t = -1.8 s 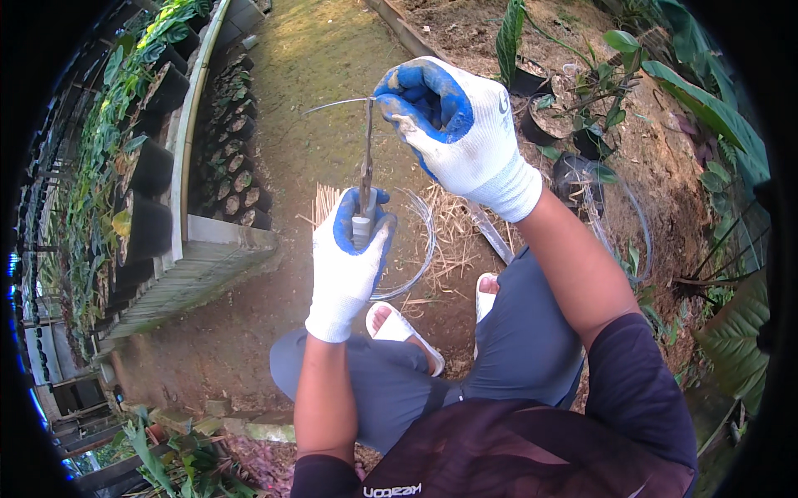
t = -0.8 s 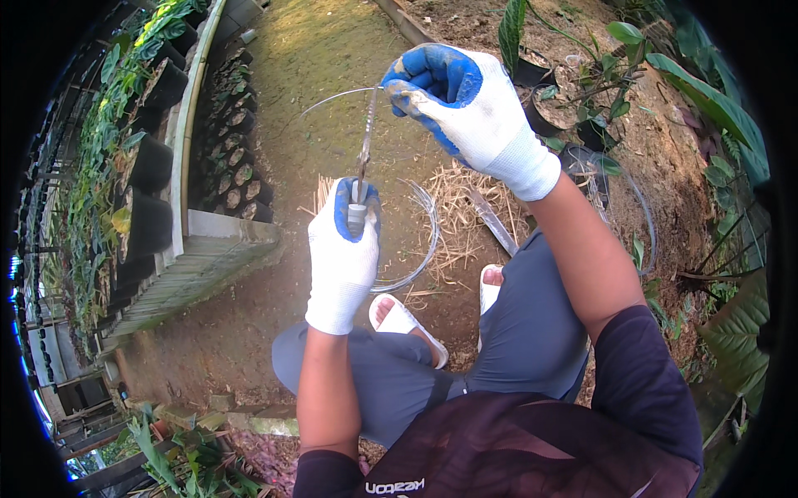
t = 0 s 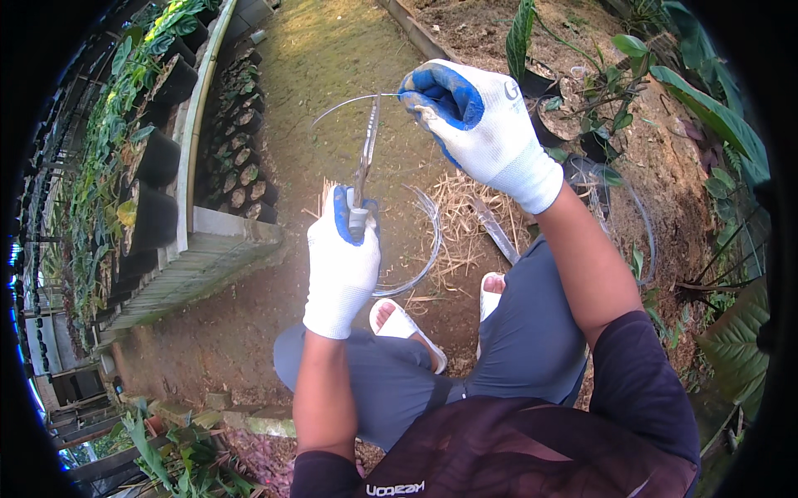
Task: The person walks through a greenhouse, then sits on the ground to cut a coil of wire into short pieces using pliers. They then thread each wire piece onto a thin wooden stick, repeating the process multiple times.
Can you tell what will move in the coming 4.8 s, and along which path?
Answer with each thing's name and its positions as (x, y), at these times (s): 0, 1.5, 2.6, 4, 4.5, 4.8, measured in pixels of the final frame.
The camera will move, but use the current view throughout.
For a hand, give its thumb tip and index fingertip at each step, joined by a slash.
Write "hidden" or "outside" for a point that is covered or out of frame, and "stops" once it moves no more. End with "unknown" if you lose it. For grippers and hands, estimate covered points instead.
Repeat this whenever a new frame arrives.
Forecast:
metal cutting pliers with grey handles: (362, 181) (347, 226) (350, 222) (344, 225) (344, 225) (349, 228)
short curved piece of wire: (359, 98) (331, 152) (331, 153) (329, 156) (325, 159) (340, 165)
left hand: (366, 215)/(359, 205) (351, 261)/(349, 252) (354, 253)/(345, 243) (348, 257)/(344, 246) (345, 255)/(335, 246) (343, 256)/(334, 244)
right hand: (417, 110)/(417, 93) (368, 156)/(362, 165) (388, 181)/(374, 152) (362, 169)/(360, 187) (366, 175)/(369, 184) (388, 149)/(389, 146)

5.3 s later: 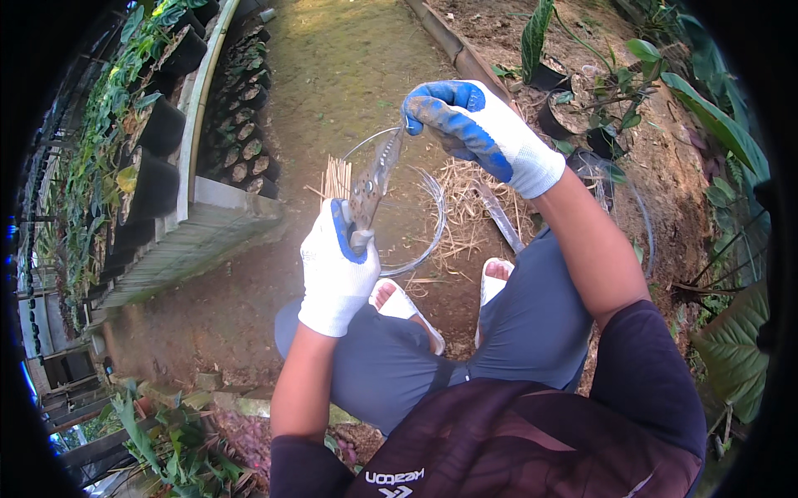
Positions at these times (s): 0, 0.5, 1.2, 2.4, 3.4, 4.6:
metal cutting pliers with grey handles: (365, 203) (362, 202) (362, 193) (465, 243) stops
short curved piece of wire: (377, 134) (365, 132) (362, 112) (420, 86) (379, 134) (385, 148)
left hand: (363, 234)/(350, 211) (356, 232)/(344, 215) (366, 217)/(354, 198) (366, 131)/(363, 131) (365, 140)/(367, 134) (374, 158)/(378, 155)
right hand: (407, 105)/(411, 133) (401, 114)/(406, 141) (404, 111)/(400, 128) (443, 86)/(439, 97) (408, 144)/(394, 130) (405, 154)/(392, 142)

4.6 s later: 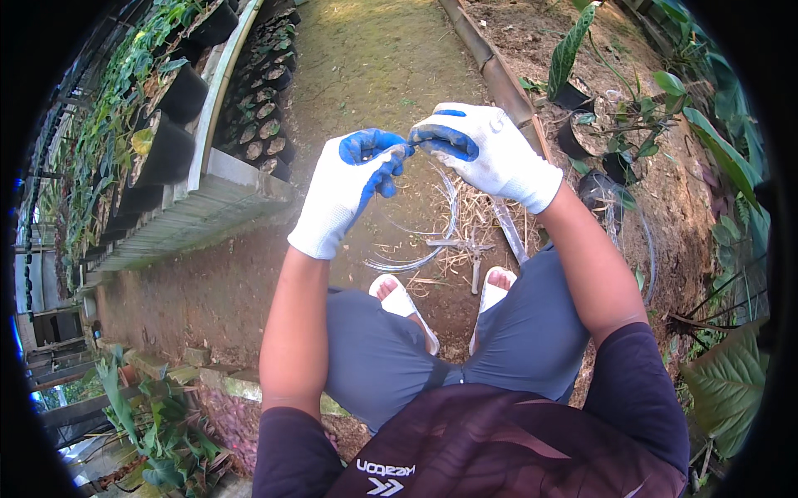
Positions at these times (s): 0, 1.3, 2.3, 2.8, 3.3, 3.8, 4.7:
short curved piece of wire: (413, 143) (413, 127) (409, 117) (414, 128) (393, 104) (413, 118) (400, 132)
left hand: (400, 151)/(404, 150) (400, 139)/(402, 142) (409, 148)/(412, 130) (405, 145)/(408, 126) (377, 132)/(374, 107) (397, 153)/(399, 128) (394, 144)/(390, 123)
right hand: (432, 152)/(420, 138) (444, 130)/(434, 112) (454, 110)/(444, 95) (446, 128)/(435, 112) (452, 111)/(433, 93) (443, 125)/(437, 107) (450, 115)/(432, 104)

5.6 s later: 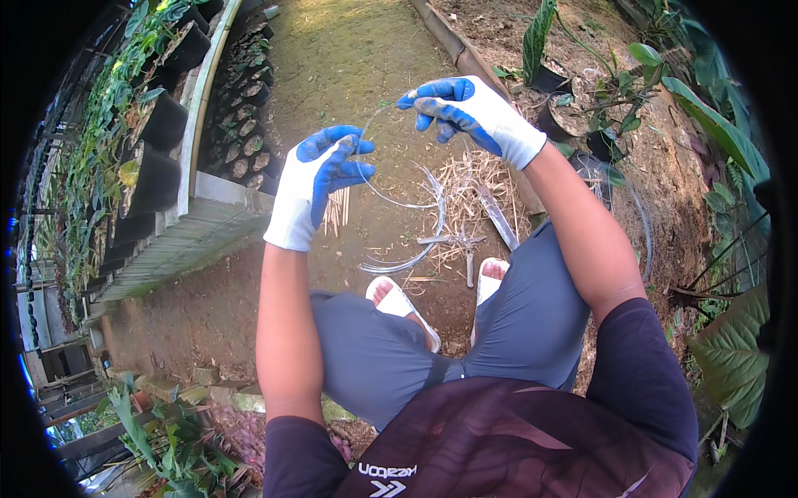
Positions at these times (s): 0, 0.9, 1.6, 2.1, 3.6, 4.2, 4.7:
short curved piece of wire: (362, 139) (389, 172) (348, 105) (352, 110) (378, 123) hidden hidden
left hand: (352, 137)/(357, 131) (330, 131)/(325, 107) (330, 131)/(351, 121) (326, 133)/(339, 122) (345, 147)/(347, 130) (319, 143)/(323, 134) (322, 143)/(325, 137)
right hand: (416, 104)/(404, 108) (421, 90)/(406, 79) (409, 95)/(389, 102) (412, 95)/(394, 104) (420, 123)/(416, 108) (546, 356)/(522, 345) (570, 396)/(575, 383)

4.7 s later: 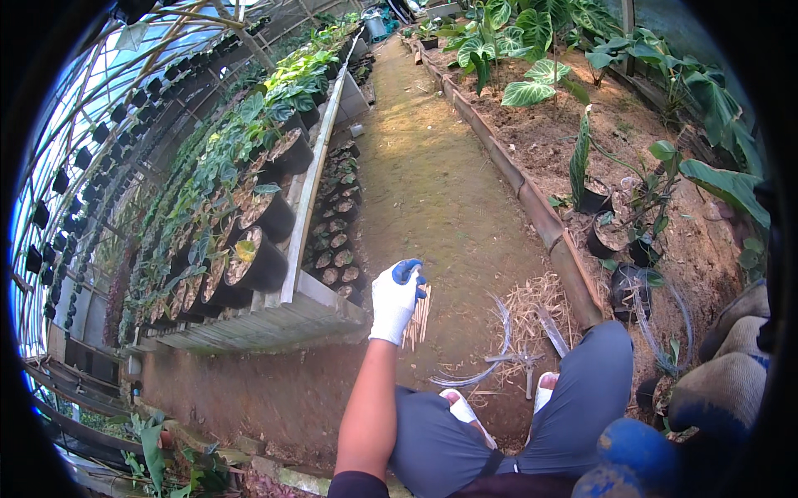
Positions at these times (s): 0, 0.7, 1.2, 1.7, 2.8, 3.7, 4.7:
short curved piece of wire: hidden hidden hidden hidden hidden (406, 267) (462, 252)
machete: (554, 334) (554, 334) (554, 334) (554, 334) (554, 334) (524, 242) (518, 252)
left hand: (417, 269)/(418, 264) (415, 274)/(418, 266) (415, 273)/(417, 267) (416, 274)/(418, 268) (396, 279)/(397, 274) (395, 269)/(397, 263) (410, 254)/(419, 251)
right hand: (587, 405)/(580, 380) (625, 430)/(637, 397) (629, 433)/(651, 395) (631, 430)/(658, 384) (575, 387)/(578, 382) (534, 264)/(542, 253) (458, 237)/(455, 238)

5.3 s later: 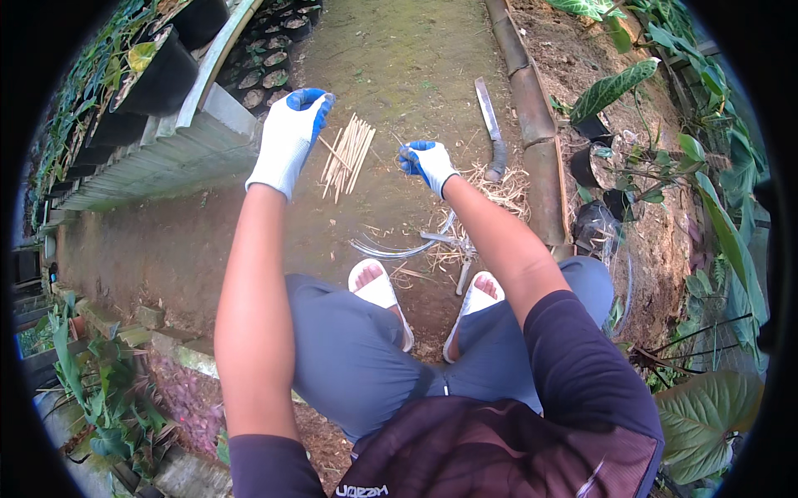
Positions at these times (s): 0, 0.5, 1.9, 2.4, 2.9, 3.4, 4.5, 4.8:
short curved piece of wire: (399, 141) (384, 179) (480, 138) (474, 143) (466, 147) (463, 146) (506, 113) (514, 113)
thin wooden stick: hidden hidden (325, 165) (309, 160) hidden hidden (469, 34) (420, 35)
thin wooden stick: hidden hidden hidden (327, 165) (323, 165) (325, 166) (494, 52) (527, 58)
left hand: (332, 95)/(327, 97) (330, 157)/(332, 155) (335, 193)/(326, 188) (318, 171)/(315, 173) (326, 165)/(319, 169) (327, 164)/(320, 167) (479, 84)/(466, 57) (436, 45)/(436, 21)
right hand: (401, 149)/(402, 149) (421, 177)/(420, 176) (505, 146)/(504, 136) (495, 151)/(495, 144) (490, 156)/(486, 147) (488, 156)/(482, 143) (500, 126)/(494, 99) (534, 129)/(519, 108)

